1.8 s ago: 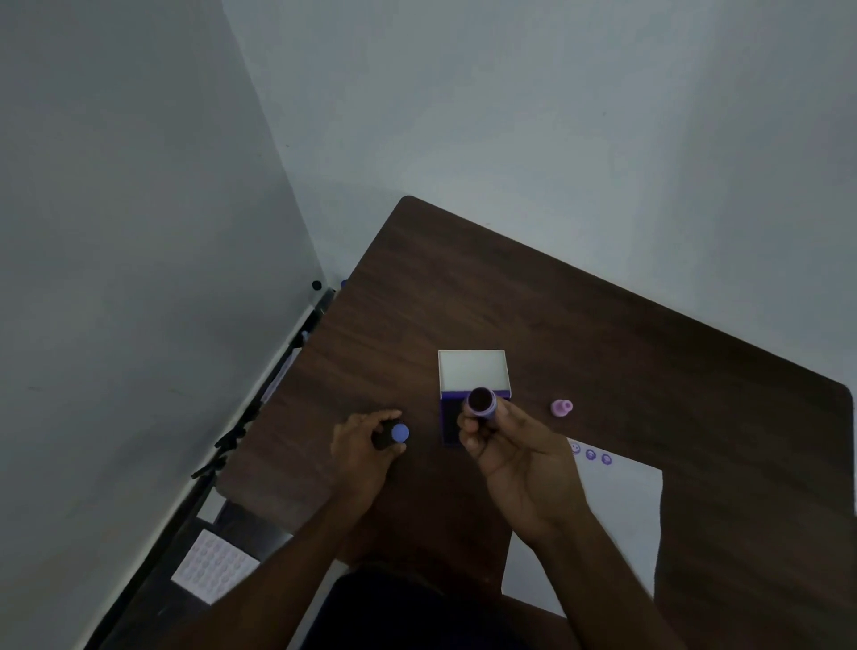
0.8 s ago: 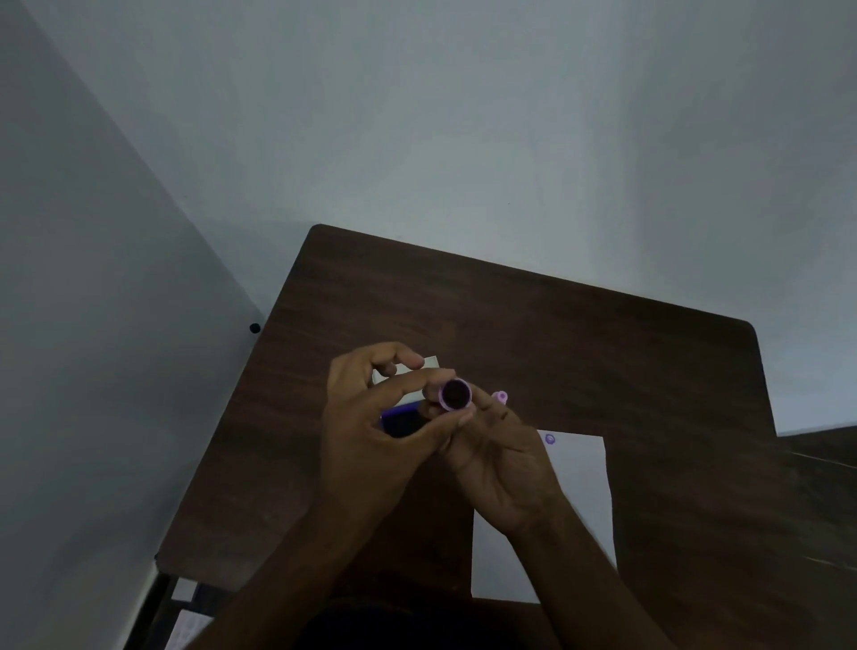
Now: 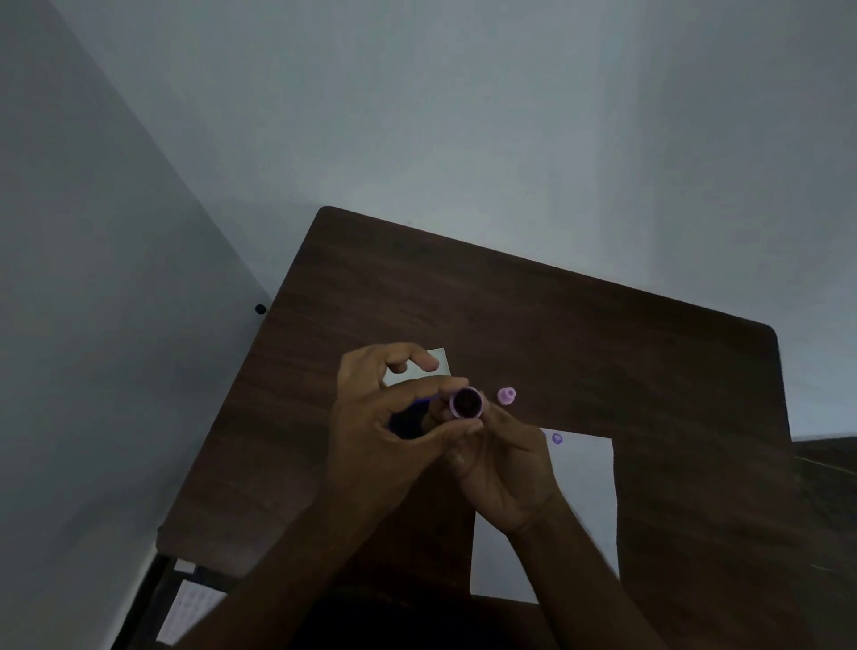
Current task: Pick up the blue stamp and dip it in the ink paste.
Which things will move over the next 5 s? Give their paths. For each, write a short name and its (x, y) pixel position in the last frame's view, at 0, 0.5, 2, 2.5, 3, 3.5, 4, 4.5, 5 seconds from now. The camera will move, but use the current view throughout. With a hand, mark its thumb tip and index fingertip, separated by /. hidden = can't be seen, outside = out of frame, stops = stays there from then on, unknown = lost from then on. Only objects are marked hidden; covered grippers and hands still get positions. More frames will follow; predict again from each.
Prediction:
blue stamp: (466, 403) (434, 411) hidden hidden hidden hidden (422, 414) (470, 401) (530, 429)
left hand: (473, 432)/(446, 377) (431, 428)/(418, 387) (404, 446)/(388, 399) (405, 445)/(387, 399) (404, 438)/(388, 392) (402, 436)/(388, 390) (420, 445)/(394, 390) (469, 430)/(451, 389) (506, 472)/(485, 420)
right hand: (473, 405)/(443, 385) (443, 407)/(432, 411) (397, 440)/(406, 408) (397, 441)/(410, 408) (400, 440)/(414, 404) (399, 442)/(417, 409) (414, 410)/(418, 414) (473, 402)/(446, 386) (541, 439)/(493, 403)

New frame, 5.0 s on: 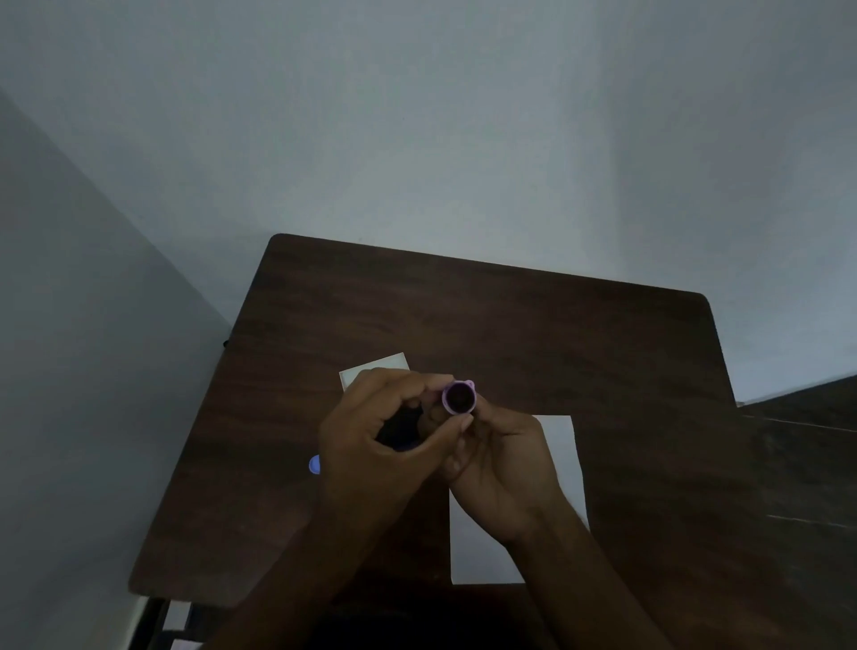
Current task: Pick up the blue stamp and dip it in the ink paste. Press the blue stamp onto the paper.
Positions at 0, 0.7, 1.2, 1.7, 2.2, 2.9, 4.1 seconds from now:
blue stamp: (459, 398) (516, 420) (562, 447) (544, 424) (534, 428) (529, 425) (524, 422)
left hand: (445, 442)/(422, 398) (521, 443)/(497, 407) (556, 464)/(538, 425) (517, 444)/(502, 416) (525, 432)/(505, 410) (519, 434)/(502, 409) (519, 438)/(506, 416)
right hand: (460, 400)/(426, 381) (531, 417)/(496, 410) (562, 449)/(557, 443) (530, 433)/(543, 424) (526, 439)/(536, 431) (519, 443)/(530, 425) (511, 445)/(522, 414)

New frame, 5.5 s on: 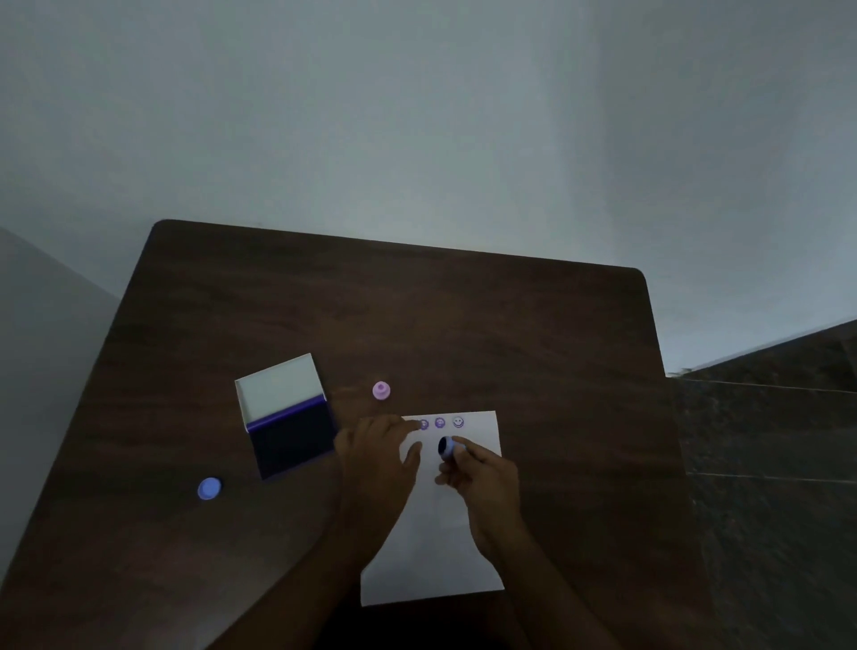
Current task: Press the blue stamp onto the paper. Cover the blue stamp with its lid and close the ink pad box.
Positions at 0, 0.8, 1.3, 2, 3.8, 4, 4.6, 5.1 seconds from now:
blue stamp: (449, 449) (341, 431) (278, 453) (275, 458) (275, 458) (295, 449) (359, 393) (354, 389)
round blue stamp lid: (209, 488) (209, 488) (215, 493) (224, 486) (267, 460) (288, 451) (356, 395) (353, 390)
left hand: (416, 448)/(409, 422) (274, 464)/(275, 444) (220, 506)/(196, 476) (230, 493)/(220, 472) (254, 476)/(246, 466) (280, 463)/(279, 436) (308, 424)/(311, 402) (260, 416)/(265, 398)
right hand: (450, 449)/(444, 449) (351, 435)/(329, 431) (282, 460)/(267, 451) (276, 466)/(265, 457) (280, 452)/(286, 472) (299, 451)/(302, 448) (354, 390)/(367, 398) (338, 386)/(361, 377)

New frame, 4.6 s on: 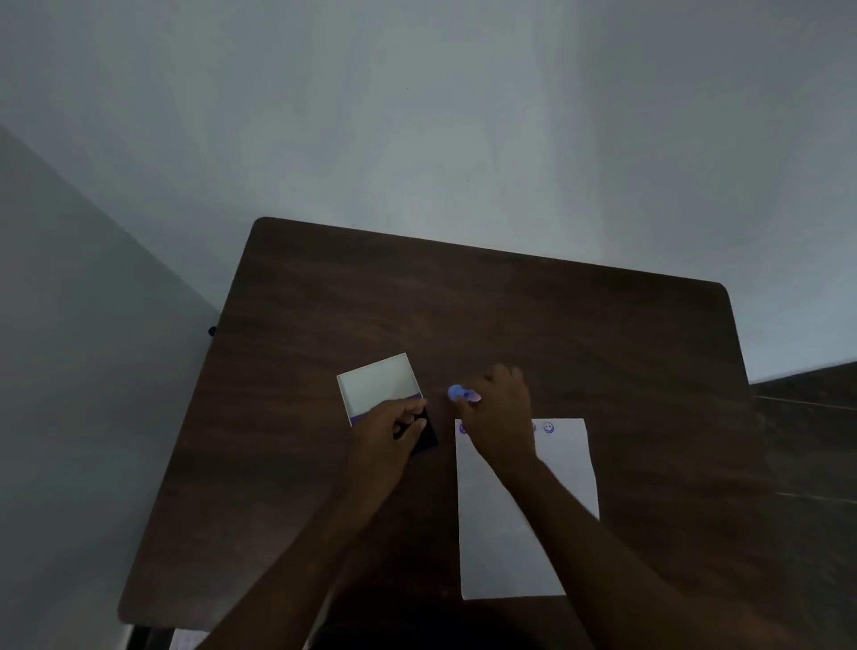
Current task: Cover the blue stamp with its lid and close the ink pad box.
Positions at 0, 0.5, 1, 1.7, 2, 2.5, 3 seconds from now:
ink pad box with hinged lid: (386, 407) (386, 407) (384, 406) (388, 427) stops
left hand: (420, 421)/(420, 399) (371, 410)/(372, 393) (335, 389)/(323, 372) (327, 407)/(332, 413) (346, 428)/(343, 437) (353, 432)/(351, 445) (353, 433)/(350, 448)
right hand: (456, 390)/(467, 398) (436, 384)/(456, 376) (401, 367)/(400, 357) (429, 378)/(426, 391) (428, 404)/(429, 407) (425, 423)/(429, 421) (425, 424)/(430, 423)

